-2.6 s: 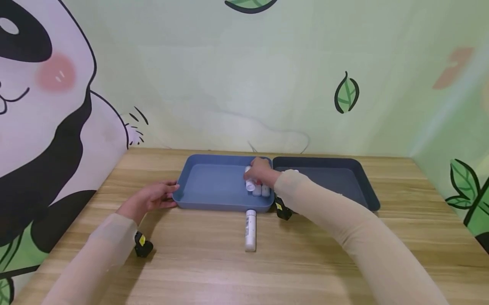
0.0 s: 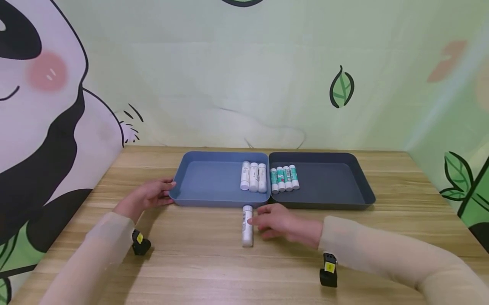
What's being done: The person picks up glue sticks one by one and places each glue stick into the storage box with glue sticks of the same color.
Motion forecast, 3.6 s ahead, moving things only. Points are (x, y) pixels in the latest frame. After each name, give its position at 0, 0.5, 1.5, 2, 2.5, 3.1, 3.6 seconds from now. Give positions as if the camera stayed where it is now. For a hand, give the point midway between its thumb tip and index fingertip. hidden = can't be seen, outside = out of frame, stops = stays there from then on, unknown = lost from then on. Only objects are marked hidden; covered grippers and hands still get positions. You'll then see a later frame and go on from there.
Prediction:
white glue stick: (248, 225) (247, 226) (248, 228) (240, 202) (243, 167) (244, 169) (242, 174)
right hand: (250, 212) (245, 213) (243, 215) (237, 191) (242, 155) (241, 159) (239, 164)

